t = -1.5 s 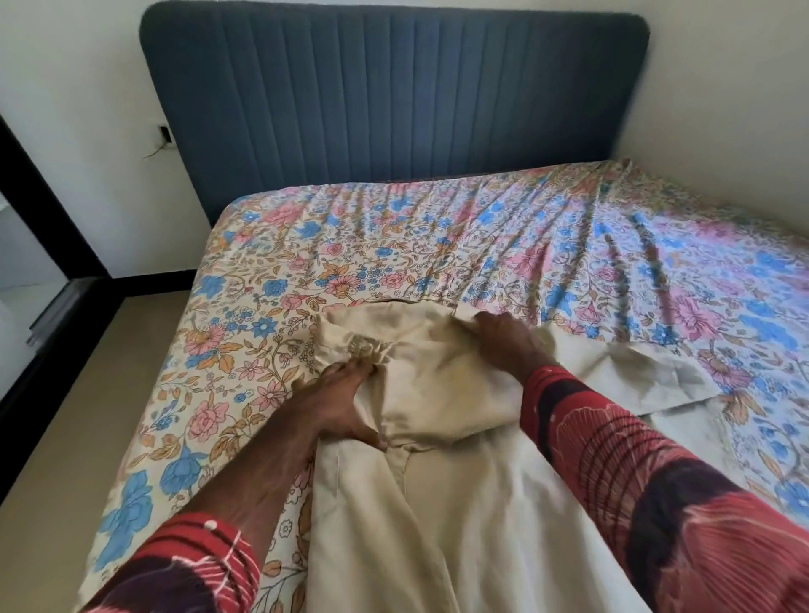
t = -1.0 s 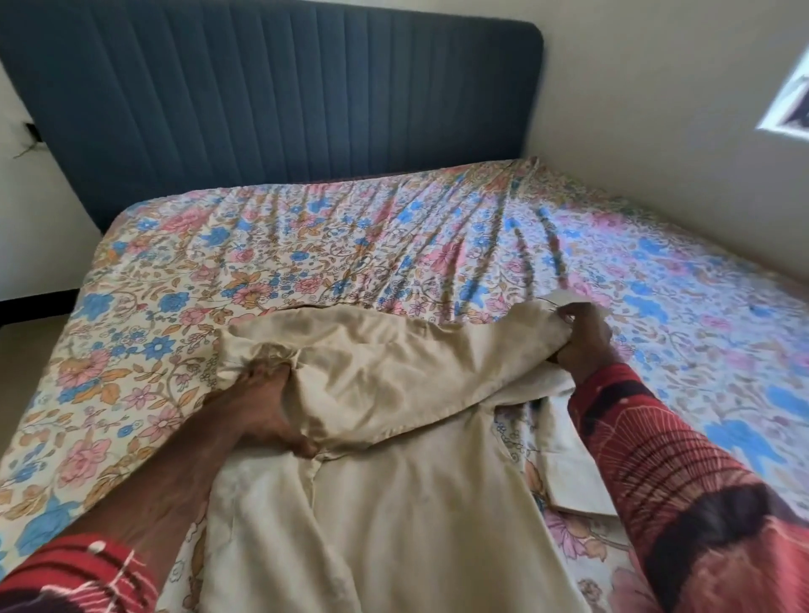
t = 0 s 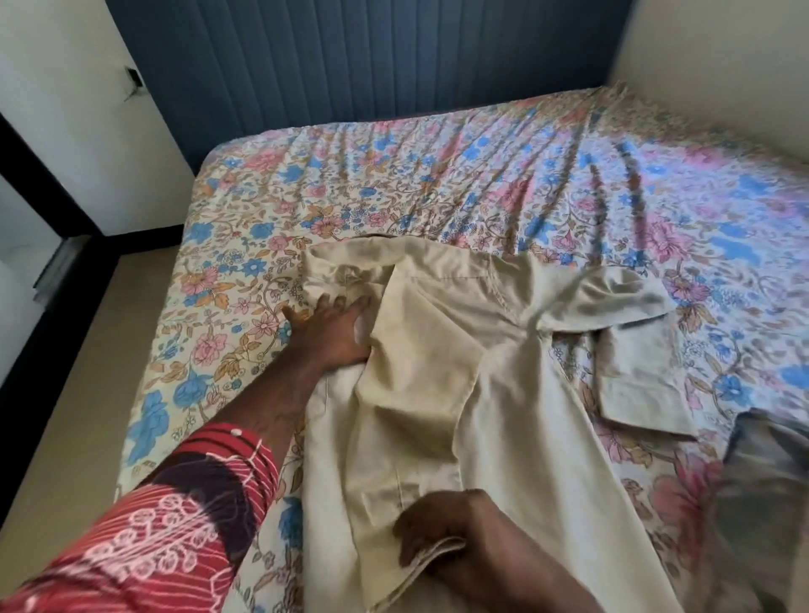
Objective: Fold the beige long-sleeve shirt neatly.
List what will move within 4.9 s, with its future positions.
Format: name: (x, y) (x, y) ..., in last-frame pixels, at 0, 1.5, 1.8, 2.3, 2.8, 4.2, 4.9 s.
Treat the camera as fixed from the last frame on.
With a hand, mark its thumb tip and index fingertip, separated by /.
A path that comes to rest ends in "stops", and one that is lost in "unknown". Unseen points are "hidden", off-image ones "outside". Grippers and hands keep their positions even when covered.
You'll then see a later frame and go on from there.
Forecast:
beige long-sleeve shirt: (461, 411) (476, 553) (482, 545) (472, 466) (456, 446) (393, 527) (413, 574)
left hand: (378, 347)/(367, 293) (360, 612)/(313, 612) (501, 542)/(456, 530) (645, 484)/(573, 469) (578, 472)/(578, 483) outside/(469, 594) outside
right hand: (412, 551)/(403, 550) outside (539, 426)/(537, 404) (592, 345)/(591, 353) (629, 321)/(632, 320) (489, 612)/(501, 595) outside

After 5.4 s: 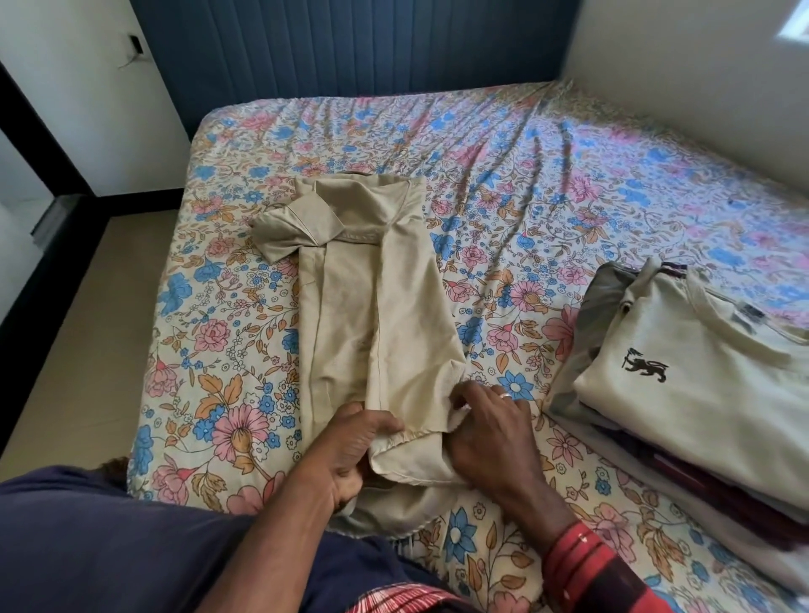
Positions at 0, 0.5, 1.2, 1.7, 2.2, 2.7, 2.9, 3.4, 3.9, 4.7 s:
beige long-sleeve shirt: (375, 339) (380, 343) (383, 348) (370, 285) (363, 270) (361, 267) (356, 269) (352, 263) (368, 274) (381, 334)
left hand: (411, 433)/(404, 417) (408, 463)/(405, 444) (352, 330)/(337, 346) (323, 237)/(289, 221) (246, 199)/(222, 193) (152, 205)/(147, 235) (150, 209)/(151, 230) (181, 139)/(165, 130) (413, 339)/(425, 337) (363, 381)/(363, 347)
right hand: (458, 424)/(454, 399) (498, 479)/(512, 486) (416, 326)/(413, 331) (399, 233)/(389, 218) (389, 247)/(386, 232) (387, 242)/(384, 230) (386, 244)/(384, 232) (383, 232)/(378, 225) (413, 333)/(414, 335) (429, 375)/(453, 352)

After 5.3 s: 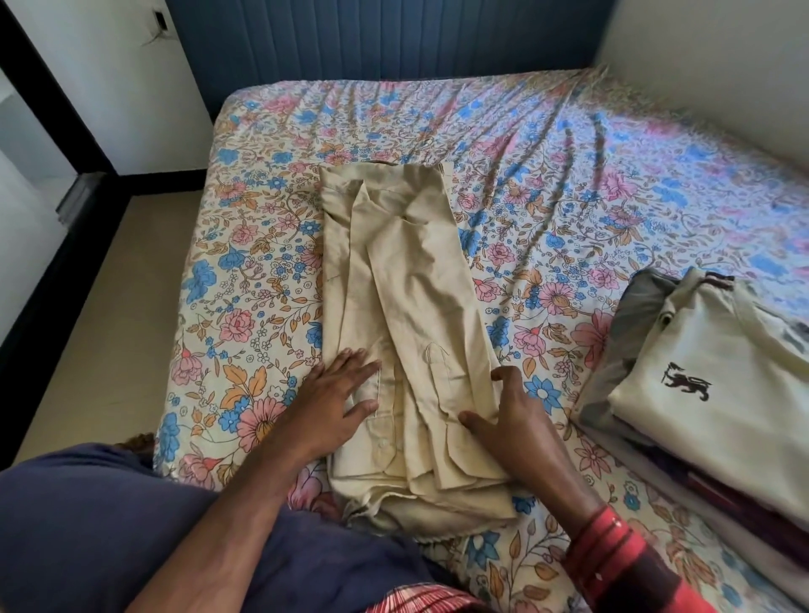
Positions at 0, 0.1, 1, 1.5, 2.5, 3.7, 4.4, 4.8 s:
beige long-sleeve shirt: (407, 341) (405, 344) (408, 340) (399, 291) (394, 282) (396, 275) (403, 295) (393, 322)
left hand: (375, 398)/(381, 354) (367, 397)/(380, 358) (340, 434)/(382, 414) (345, 331)/(357, 367) (340, 315)/(321, 331) (380, 421)/(351, 372) (308, 304)/(316, 303) (313, 244)/(330, 252)
right hand: (462, 408)/(492, 373) (465, 407)/(491, 374) (497, 430)/(462, 418) (471, 331)/(469, 350) (463, 303)/(479, 315) (481, 324)/(463, 315) (508, 282)/(494, 308) (481, 241)/(473, 273)

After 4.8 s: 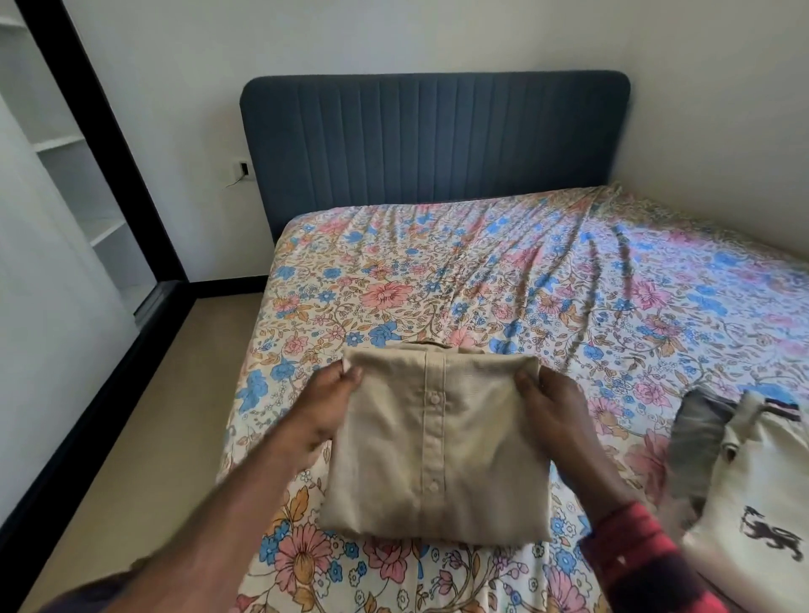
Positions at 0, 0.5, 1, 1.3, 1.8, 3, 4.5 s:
beige long-sleeve shirt: (436, 445) (429, 416) (431, 420) (442, 414) (451, 406) (377, 486) outside
left hand: (364, 368)/(378, 374) (376, 348)/(368, 346) (383, 377)/(367, 356) (429, 394)/(420, 366) (444, 390)/(436, 366) (308, 446)/(301, 458) (783, 430)/(779, 394)
right hand: (519, 365)/(513, 395) (486, 343)/(492, 351) (480, 364)/(511, 380) (472, 386)/(487, 379) (480, 389)/(484, 377) (433, 404)/(456, 414) outside

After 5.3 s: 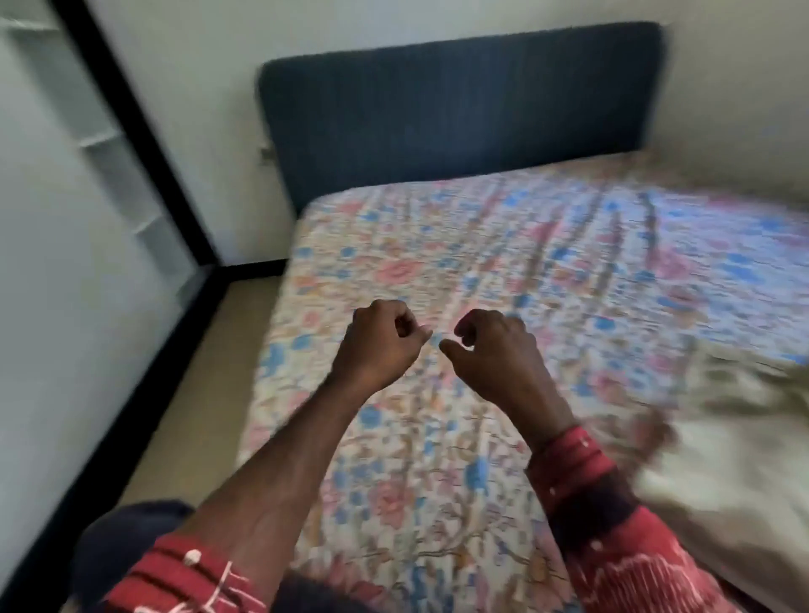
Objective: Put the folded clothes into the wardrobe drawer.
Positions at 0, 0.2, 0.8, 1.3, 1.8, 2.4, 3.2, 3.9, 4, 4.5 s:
left hand: (430, 329)/(416, 343) (199, 374)/(181, 396) outside outside outside outside outside outside outside outside
right hand: (439, 343)/(455, 333) (233, 375)/(253, 367) outside outside outside outside outside outside outside outside

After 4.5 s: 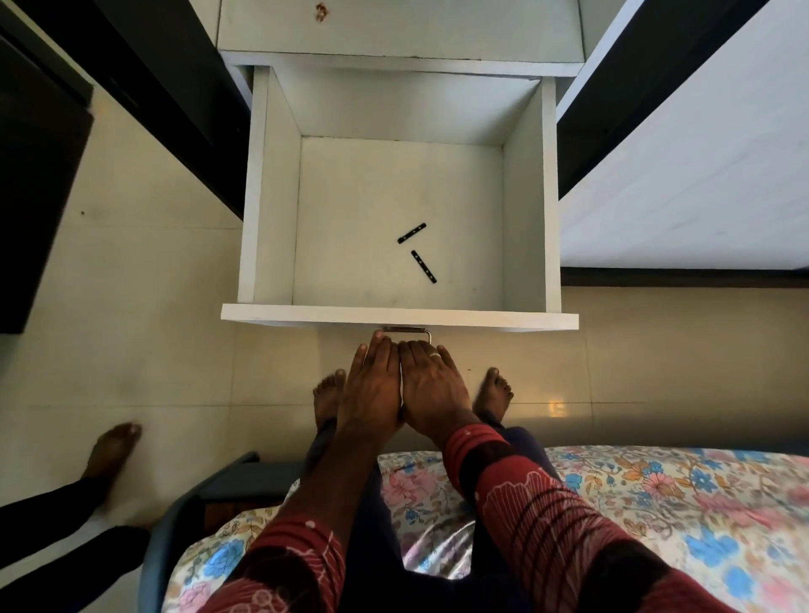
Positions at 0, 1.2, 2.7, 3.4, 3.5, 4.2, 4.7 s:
white wardrobe drawer with metal handle: (401, 234) (400, 168) hidden hidden hidden hidden hidden
left hand: (412, 401)/(396, 337) (635, 341)/(632, 329) outside outside outside outside outside
right hand: (396, 395)/(400, 340) (646, 391)/(635, 369) outside outside outside outside outside

